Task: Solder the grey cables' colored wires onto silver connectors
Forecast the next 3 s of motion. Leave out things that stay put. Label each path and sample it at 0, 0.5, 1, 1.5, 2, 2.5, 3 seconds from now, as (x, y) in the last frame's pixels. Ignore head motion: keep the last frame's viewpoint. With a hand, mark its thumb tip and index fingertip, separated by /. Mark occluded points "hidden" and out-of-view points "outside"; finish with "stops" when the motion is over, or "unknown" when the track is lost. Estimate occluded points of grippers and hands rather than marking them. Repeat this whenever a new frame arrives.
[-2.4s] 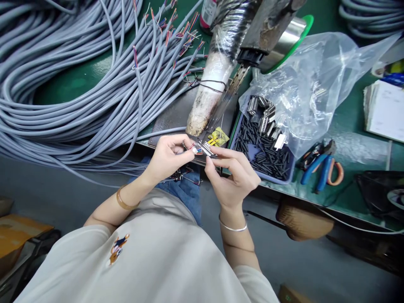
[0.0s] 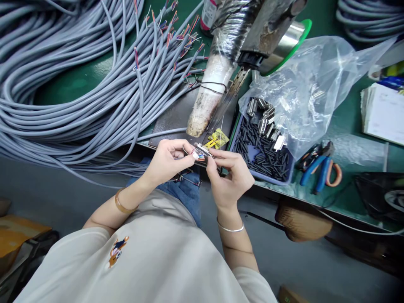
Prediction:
right hand: (207, 158)/(209, 164) (204, 156)/(205, 163) (203, 154)/(206, 160) (203, 156)/(206, 163) (205, 155)/(206, 162) (203, 154)/(205, 160) (203, 152)/(205, 155)

